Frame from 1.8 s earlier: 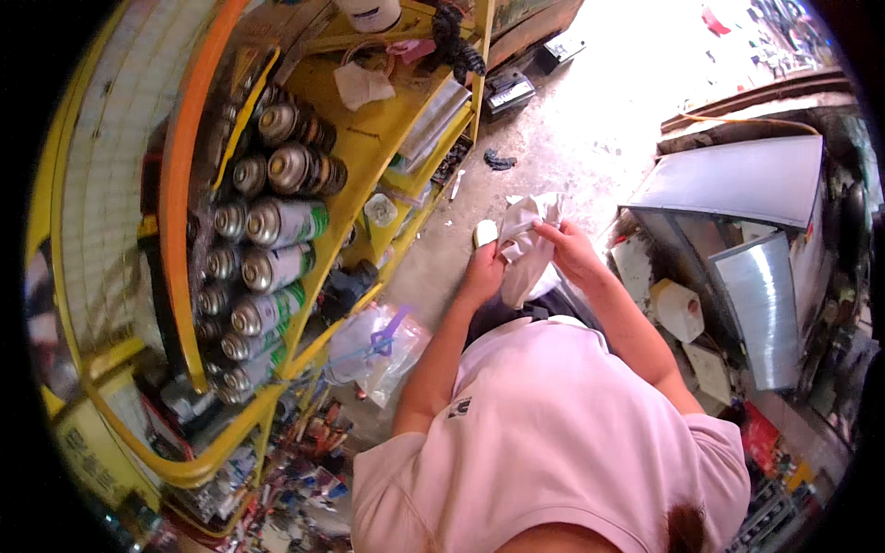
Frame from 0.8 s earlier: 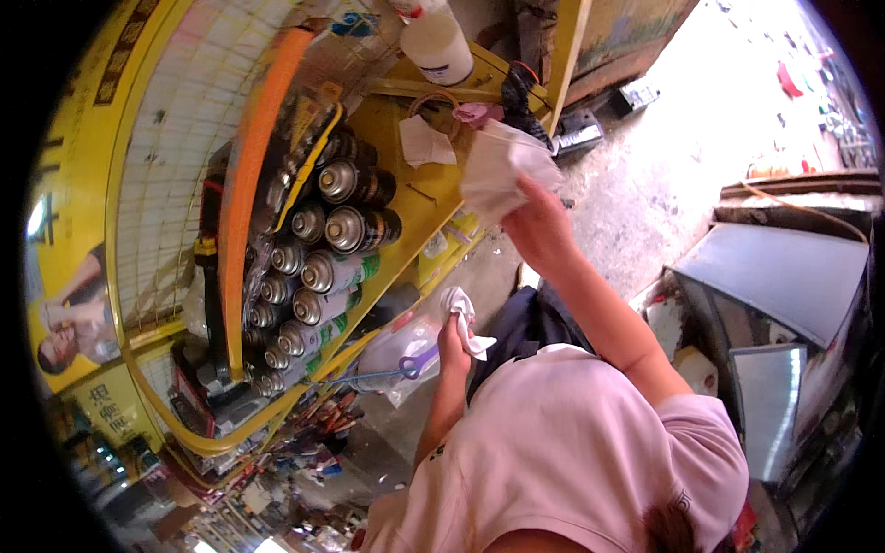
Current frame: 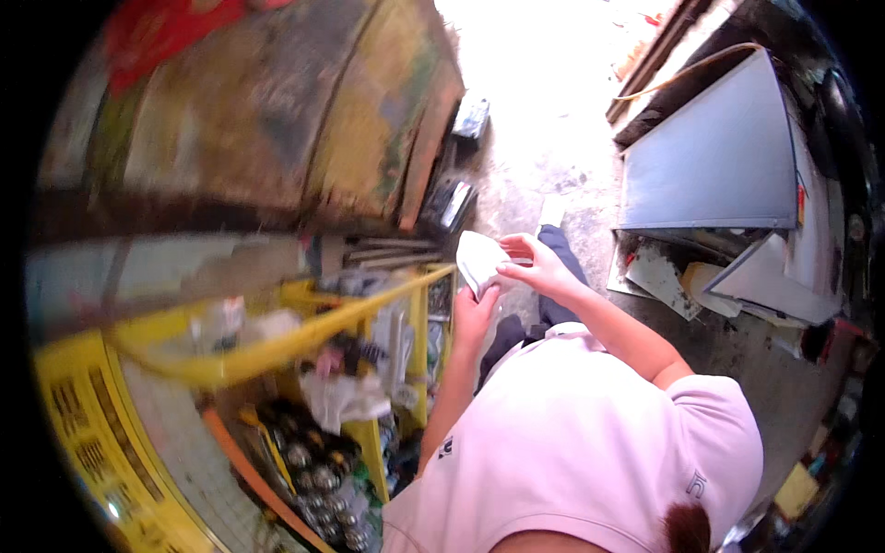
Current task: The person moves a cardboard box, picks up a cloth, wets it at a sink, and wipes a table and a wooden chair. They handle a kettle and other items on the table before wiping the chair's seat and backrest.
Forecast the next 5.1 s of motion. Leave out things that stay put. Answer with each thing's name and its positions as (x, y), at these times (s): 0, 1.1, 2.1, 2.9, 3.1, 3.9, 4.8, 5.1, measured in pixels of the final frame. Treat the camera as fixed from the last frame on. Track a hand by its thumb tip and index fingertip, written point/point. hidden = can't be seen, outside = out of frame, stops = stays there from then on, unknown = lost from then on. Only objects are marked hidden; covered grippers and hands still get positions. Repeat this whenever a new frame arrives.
white wiping cloth: (480, 261) outside outside (412, 33) (411, 36) (405, 32) (408, 33) (410, 45)
left hand: (496, 286)/(496, 278) outside (391, 16)/(382, 20) (390, 20)/(385, 26) (406, 12)/(399, 18) (400, 37)/(402, 33) (404, 44)/(406, 43) (402, 59)/(407, 64)
right hand: (500, 262)/(499, 247) outside outside (397, 38)/(397, 45) (398, 40)/(398, 45) (382, 24)/(384, 26) (404, 25)/(402, 25) (396, 32)/(399, 37)

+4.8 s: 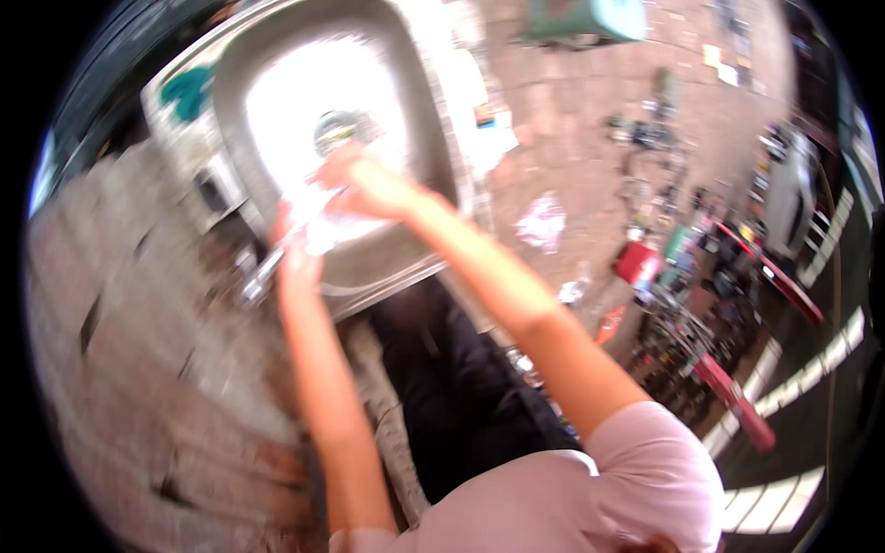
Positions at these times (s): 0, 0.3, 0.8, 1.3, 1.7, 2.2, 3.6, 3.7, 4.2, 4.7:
white wiping cloth: (312, 214) (300, 201) (306, 176) (300, 220) (309, 209) (334, 193) (306, 198) (304, 209) (344, 219) (362, 209)
left hand: (285, 205)/(299, 194) (266, 192)/(275, 187) (302, 186)/(319, 168) (280, 198)/(300, 177) (276, 224)/(289, 197) (274, 206)/(284, 186) (272, 196)/(292, 162) (272, 197)/(291, 164) (322, 207)/(342, 177) (330, 319)/(309, 276)
right hand: (327, 205)/(325, 193) (309, 169)/(304, 172) (301, 185)/(298, 164) (288, 215)/(279, 196) (318, 172)/(298, 197) (367, 123)/(348, 142) (253, 232)/(239, 213) (249, 255)/(232, 240) (338, 207)/(343, 170) (367, 188)/(351, 207)

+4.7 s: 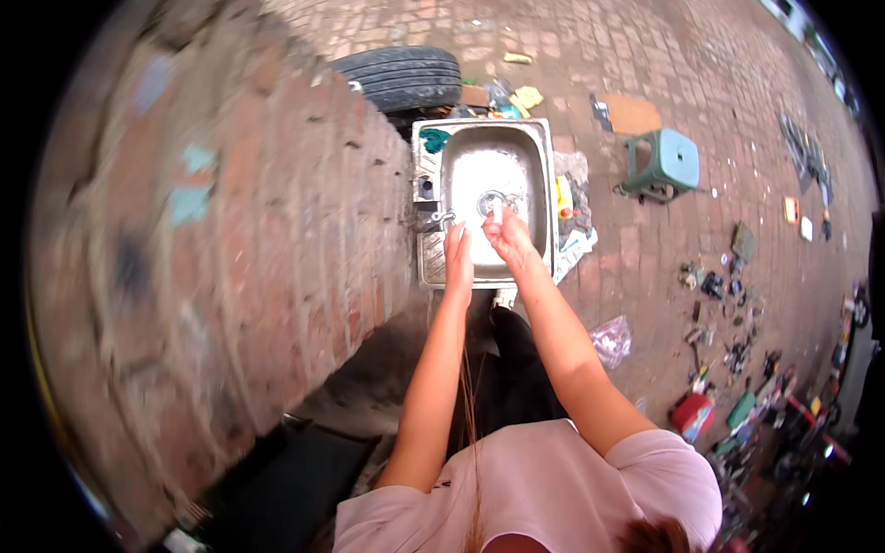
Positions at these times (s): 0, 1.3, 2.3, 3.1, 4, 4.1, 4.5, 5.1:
white wiping cloth: (496, 212) hidden (179, 345) (146, 419) (171, 451) (177, 459) (183, 476) (197, 509)
left hand: (466, 233)/(463, 224) (341, 472)/(345, 465) (206, 440)/(210, 437) (236, 480)/(240, 479) (224, 510)/(227, 509) (228, 514)/(230, 512) (243, 529)/(245, 528) (222, 538)/(222, 537)
right hand: (501, 204)/(493, 208) (510, 238)/(508, 240) (174, 346)/(180, 346) (145, 420)/(147, 422) (170, 452)/(171, 452) (175, 460)/(176, 460) (181, 476)/(182, 477) (196, 510)/(197, 509)

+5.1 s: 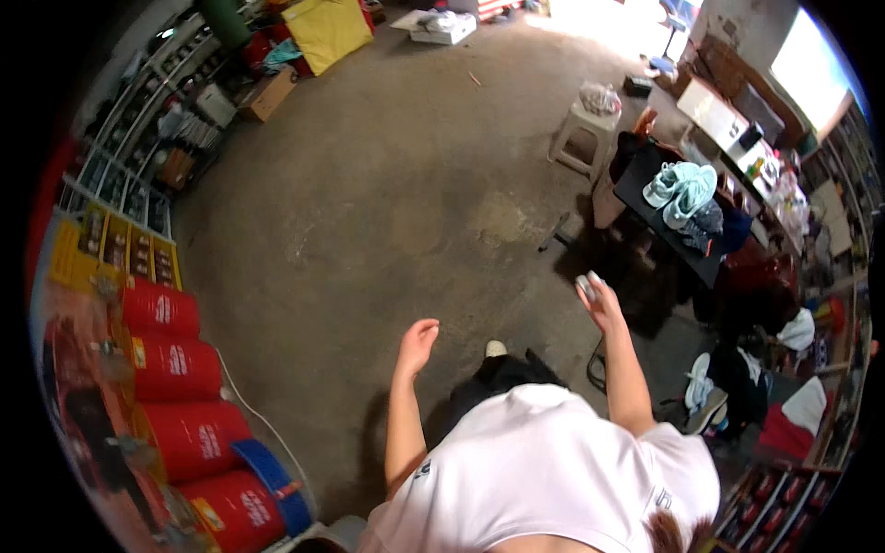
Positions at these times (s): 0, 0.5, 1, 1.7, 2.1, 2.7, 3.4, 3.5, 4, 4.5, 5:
white wiping cloth: (588, 286) (435, 131) (504, 46) (554, 20) (610, 31) (669, 48) (733, 158) stops
left hand: (434, 329)/(435, 324) (429, 145)/(429, 137) (479, 40)/(483, 44) (539, 15)/(542, 18) (599, 27)/(606, 29) (662, 49)/(664, 50) (699, 102)/(699, 104) (705, 110)/(704, 112) (744, 127)/(744, 132) (745, 131)/(748, 137) (731, 139)/(731, 138)
right hand: (593, 277)/(588, 274) (434, 128)/(429, 128) (523, 63)/(518, 64) (569, 25)/(564, 27) (615, 43)/(612, 44) (669, 53)/(668, 54) (724, 154)/(728, 161) (723, 159)/(729, 166) (731, 157)/(736, 163) (752, 164)/(749, 165) (763, 159)/(759, 161)

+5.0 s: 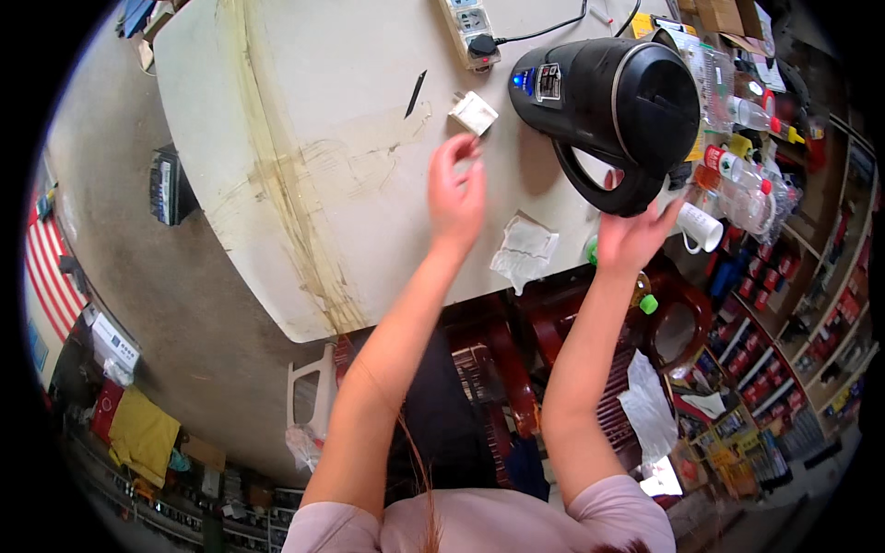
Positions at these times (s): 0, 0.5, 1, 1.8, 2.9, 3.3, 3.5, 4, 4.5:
white wiping cloth: (524, 252) (524, 252) (526, 240) (581, 284) (648, 213) (547, 263) (616, 219) (634, 146) (616, 79)
black electric kettle: (608, 108) (608, 108) (608, 108) (608, 108) (608, 108) (608, 108) (608, 108) (608, 108) (613, 82)
clear jar with orange label: (636, 230) (636, 230) (636, 230) (685, 196) stops
green-capped tea bottle: (639, 290) (639, 290) (639, 290) (695, 248) (696, 234) stops
small white pill bottle: (612, 200) (612, 200) (612, 200) hidden (631, 163) (639, 179) (644, 186) stops
left hand: (478, 166)/(471, 140) (385, 233)/(389, 224) (541, 294)/(572, 258) (660, 201)/(692, 179) (615, 167)/(627, 148) (619, 185)/(643, 162) (618, 197)/(636, 167) (566, 201)/(532, 172) (571, 179)/(572, 165)
right hand: (671, 197)/(648, 165) (603, 231)/(594, 207) (491, 263)/(515, 242) (658, 220)/(668, 219) (605, 202)/(638, 202) (508, 264)/(519, 227) (539, 220)/(572, 202) (575, 142)/(604, 127) (578, 75)/(600, 52)

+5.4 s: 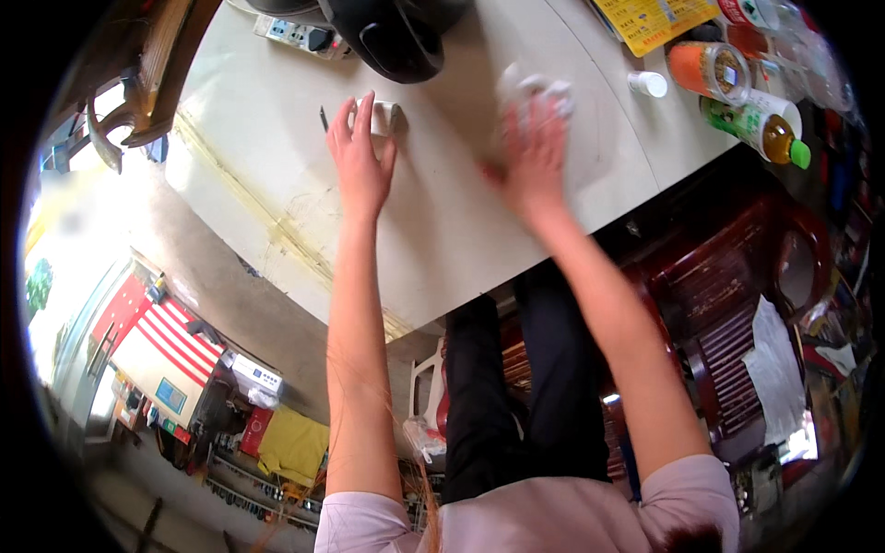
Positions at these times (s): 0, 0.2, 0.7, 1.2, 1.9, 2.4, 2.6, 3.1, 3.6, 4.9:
white wiping cloth: (535, 100) (416, 217) (568, 198) (498, 167) (285, 107) (271, 24) (286, 77) outside (343, 3) (343, 3)
white charger plug: (378, 118) (385, 113) (578, 81) (577, 83) (577, 83) hidden hidden hidden hidden hidden
thin black blade strip: (324, 120) (324, 120) (324, 120) (338, 109) (448, 138) hidden hidden hidden hidden hidden
white power strip: (301, 36) (301, 36) (301, 36) (301, 36) (301, 36) (320, 17) (331, 57) (314, 44) (314, 44) (173, 32)
left hand: (386, 139)/(375, 100) (392, 137)/(389, 93) (576, 123)/(568, 89) (355, 117)/(343, 119) (247, 156)/(244, 161) (264, 156)/(259, 163) (268, 157)/(263, 165) (275, 159)/(269, 166) (278, 160)/(271, 168) (285, 147)/(276, 156)
right hand: (484, 163)/(509, 110) (429, 266)/(409, 222) (521, 242)/(544, 199) (487, 200)/(504, 160) (294, 148)/(284, 108) (277, 12)/(279, 5) (290, 62)/(296, 55) (318, 0)/outside outside (206, 17)/(206, 9)

